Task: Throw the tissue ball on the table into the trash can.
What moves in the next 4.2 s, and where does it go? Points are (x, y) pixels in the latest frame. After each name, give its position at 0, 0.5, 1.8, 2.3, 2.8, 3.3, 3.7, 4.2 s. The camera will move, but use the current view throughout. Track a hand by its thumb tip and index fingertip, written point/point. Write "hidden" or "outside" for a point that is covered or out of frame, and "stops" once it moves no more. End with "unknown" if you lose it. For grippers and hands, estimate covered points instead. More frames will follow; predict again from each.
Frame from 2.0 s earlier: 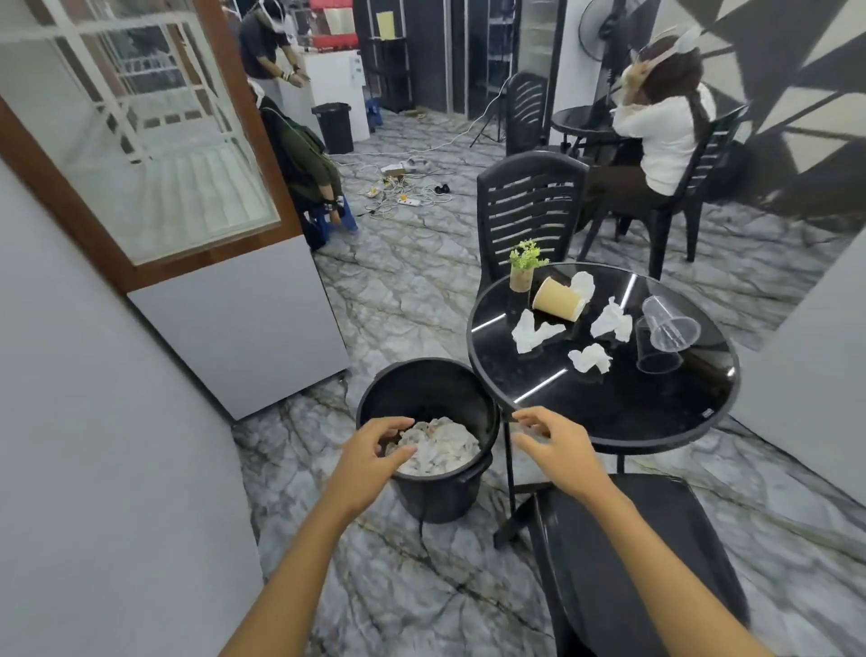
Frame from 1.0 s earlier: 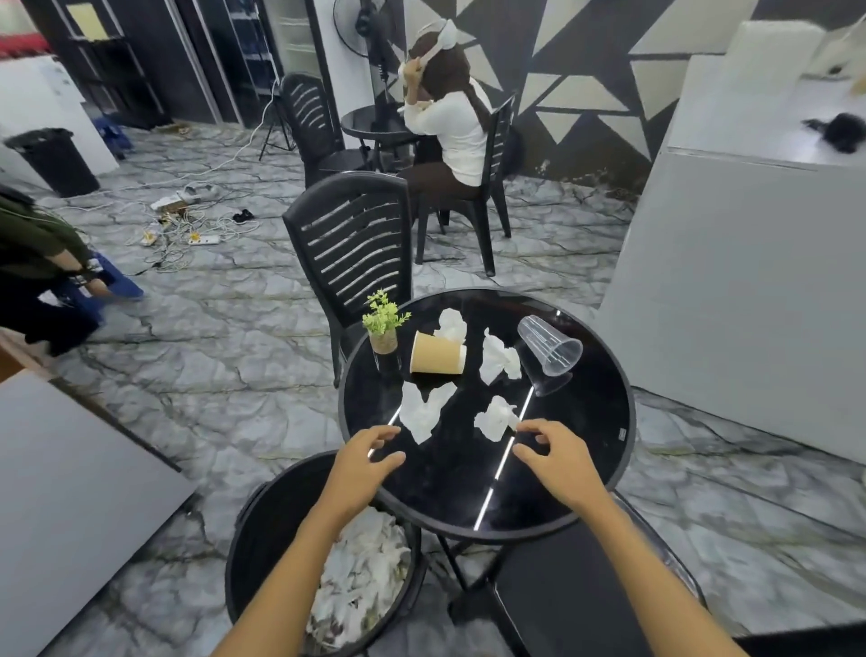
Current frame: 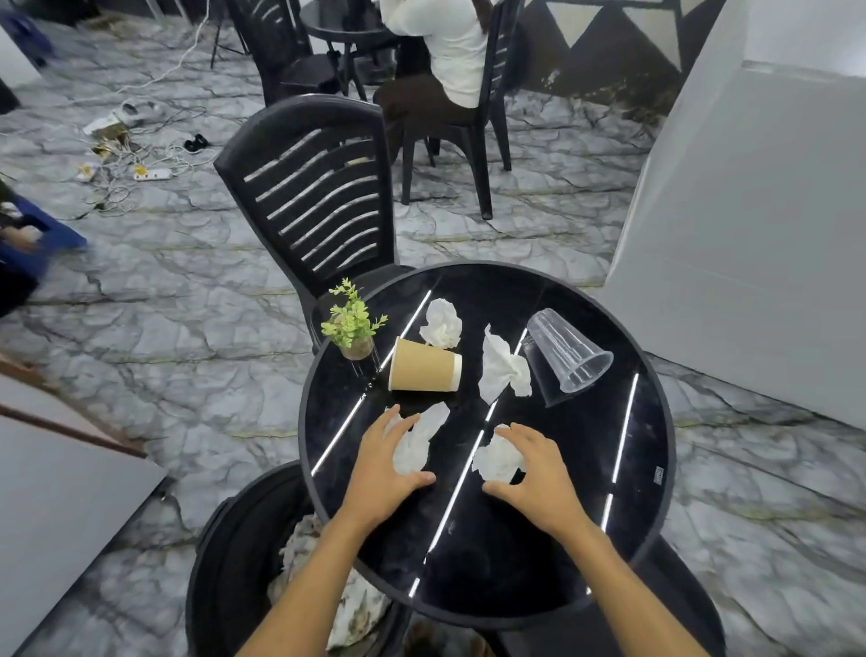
long crumpled white tissue: (415, 443) (410, 442) (168, 627) hidden hidden hidden hidden hidden
small white tissue ball: (497, 458) (494, 460) (269, 575) hidden hidden hidden hidden hidden
left hand: (437, 477)/(420, 415) (421, 464)/(413, 423) (188, 643)/(157, 621) (227, 607)/(208, 570) (320, 491)/(316, 458) (455, 383)/(450, 331) (454, 320)/(454, 285) (456, 337)/(467, 311)
right hand: (484, 487)/(495, 428) (492, 476)/(492, 433) (250, 608)/(248, 551) (281, 605)/(278, 558) (434, 502)/(431, 473) (498, 418)/(509, 369) (478, 370)/(497, 323) (488, 376)/(493, 338)

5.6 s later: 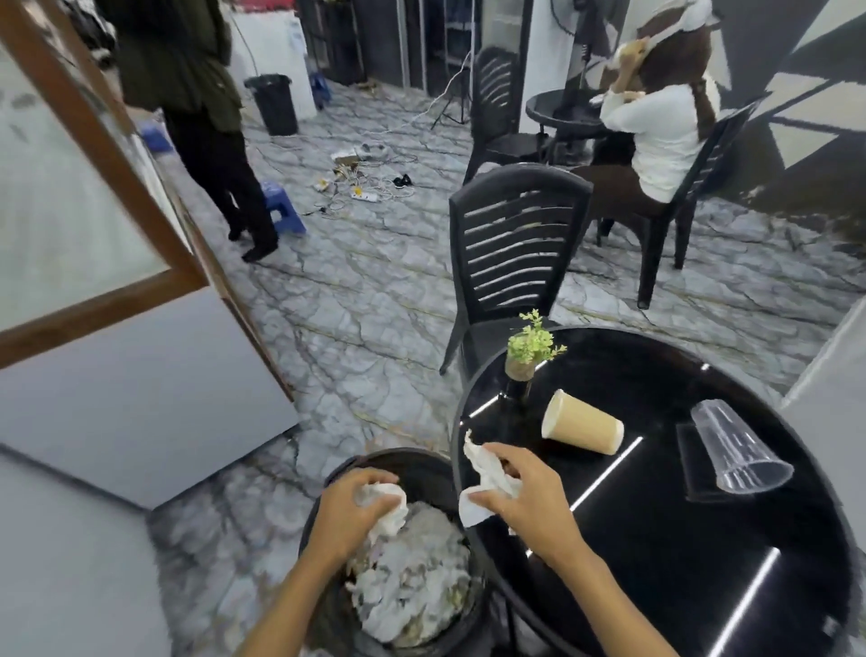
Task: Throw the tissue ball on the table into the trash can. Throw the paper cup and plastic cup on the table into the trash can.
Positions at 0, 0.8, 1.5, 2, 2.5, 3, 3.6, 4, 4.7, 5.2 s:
brown paper cup: (583, 424) (583, 424) (583, 424) (583, 434) (566, 450) (533, 439) (369, 470) (331, 517) (386, 571) (386, 571)
clear plastic cup: (739, 447) (739, 447) (739, 447) (728, 436) (714, 446) (673, 435) (479, 458) (413, 490) (431, 537) (441, 563)
left hand: (397, 501)/(400, 488) (363, 507)/(362, 489) (570, 470)/(577, 424) (625, 447)/(629, 401) (615, 453)/(624, 416) (593, 444)/(586, 403) (379, 482)/(366, 438) (315, 494)/(294, 471) (354, 525)/(333, 508) (364, 458)/(356, 436)
right hand: (473, 495)/(480, 450) (407, 525)/(417, 489) (658, 490)/(684, 453) (723, 448)/(744, 416) (722, 446)/(739, 404) (685, 439)/(707, 393) (448, 486)/(468, 421) (366, 526)/(391, 463) (395, 555)/(422, 509) (413, 479)/(417, 456)

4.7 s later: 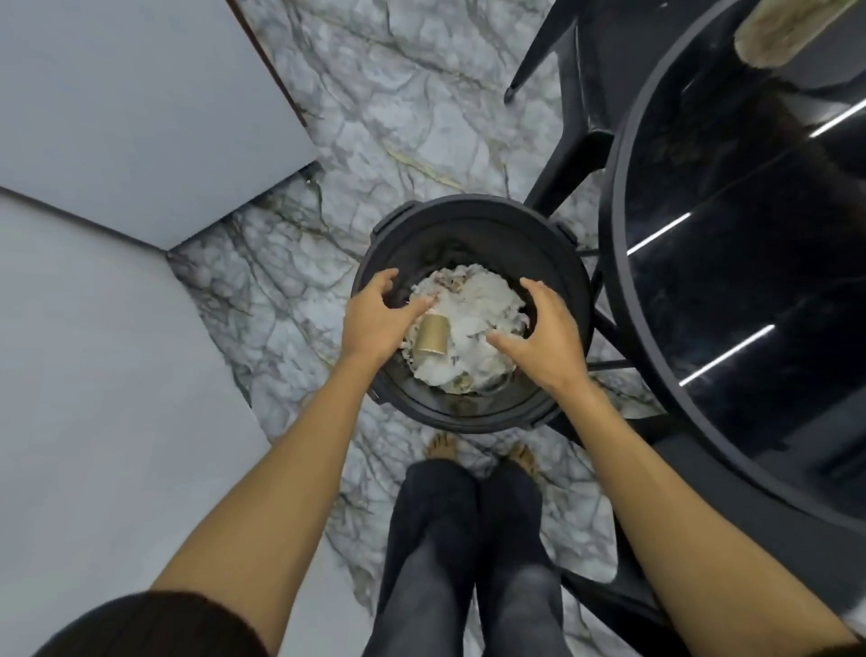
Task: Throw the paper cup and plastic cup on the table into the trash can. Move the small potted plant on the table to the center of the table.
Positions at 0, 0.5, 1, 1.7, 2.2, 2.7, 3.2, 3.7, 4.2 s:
clear plastic cup: (513, 309) (511, 334) (511, 334) hidden hidden hidden hidden hidden hidden
small potted plant: (792, 27) (792, 27) (792, 27) (792, 27) outside outside outside outside outside
left hand: (433, 294)/(397, 269) (485, 190)/(465, 148) (747, 169)/(733, 121) (747, 215)/(734, 155) (734, 224)/(729, 158) (747, 218)/(731, 160) (740, 222)/(734, 158) stops
right hand: (488, 333)/(525, 279) (592, 237)/(604, 193) outside (821, 90)/(851, 46) (771, 38)/(798, 24) outside outside outside outside

